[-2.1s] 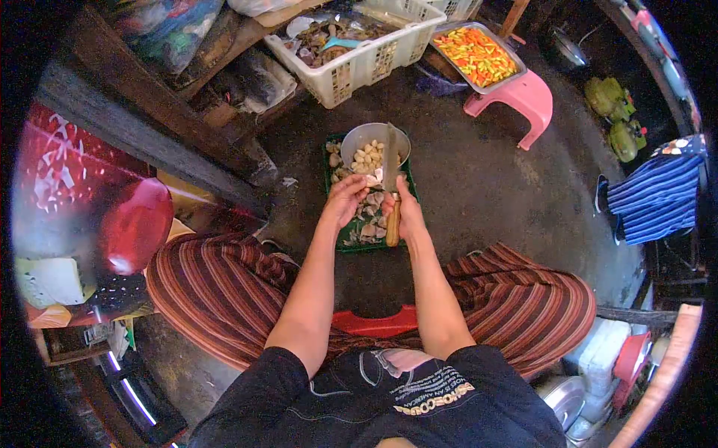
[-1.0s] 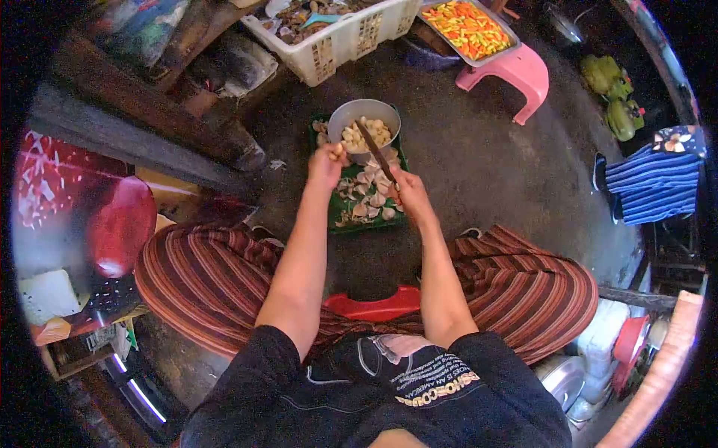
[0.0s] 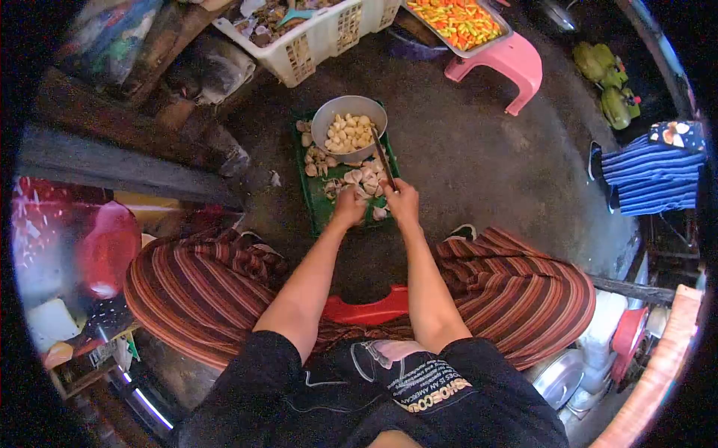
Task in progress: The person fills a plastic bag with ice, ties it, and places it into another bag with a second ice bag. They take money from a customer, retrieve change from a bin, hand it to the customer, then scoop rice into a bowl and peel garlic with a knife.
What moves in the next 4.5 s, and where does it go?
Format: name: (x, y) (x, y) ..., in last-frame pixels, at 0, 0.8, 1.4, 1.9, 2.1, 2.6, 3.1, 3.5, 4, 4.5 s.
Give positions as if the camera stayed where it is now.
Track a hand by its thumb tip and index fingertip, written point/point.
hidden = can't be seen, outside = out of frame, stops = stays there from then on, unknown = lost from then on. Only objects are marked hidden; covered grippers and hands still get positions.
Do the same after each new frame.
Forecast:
kitchen knife with wooden handle: (386, 168) (366, 171) (378, 165) (378, 162) (377, 161) (347, 166) (345, 164) (347, 164) (360, 165) (362, 159)
garlic clove with papery skin: (352, 194) (348, 182) (348, 173) (345, 173) (349, 174) (338, 170) (333, 170) (337, 169) (347, 165) (346, 162)
left hand: (363, 204)/(358, 193) (346, 178)/(345, 178) (345, 170)/(346, 168) (338, 166)/(342, 165) (342, 165)/(351, 165) (338, 167)/(338, 160) (341, 167)/(343, 162) (342, 169)/(341, 161) (345, 173)/(349, 163) (346, 171)/(348, 158)
right hand: (383, 182)/(389, 181) (352, 186)/(356, 182) (358, 174)/(357, 169) (358, 170)/(357, 166) (362, 167)/(360, 165) (357, 169)/(353, 159) (353, 174)/(352, 164) (354, 172)/(353, 168) (368, 160)/(360, 169) (368, 157)/(363, 168)

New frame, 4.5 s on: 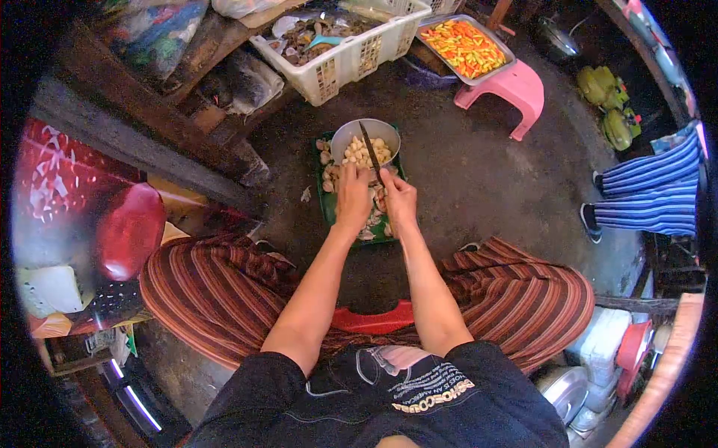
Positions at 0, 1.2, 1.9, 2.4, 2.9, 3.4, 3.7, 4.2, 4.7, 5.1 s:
garlic clove with papery skin: (363, 175) (349, 171) (354, 180) (355, 178) (355, 178) (358, 178) (359, 175) (360, 174) (362, 171) (357, 177)
left hand: (363, 183)/(365, 171) (345, 168)/(345, 161) (351, 174)/(353, 171) (352, 172)/(353, 170) (358, 175)/(356, 172) (354, 175)/(356, 172) (354, 174)/(357, 170) (354, 172)/(358, 169) (350, 173)/(352, 171) (352, 173)/(352, 172)
right hand: (384, 171)/(378, 182) (379, 190)/(383, 194) (374, 174)/(364, 185) (371, 176)/(364, 189) (372, 175)/(365, 190) (375, 174)/(374, 191) (379, 173)/(375, 190) (384, 173)/(378, 191) (387, 171)/(380, 188) (377, 173)/(368, 181)

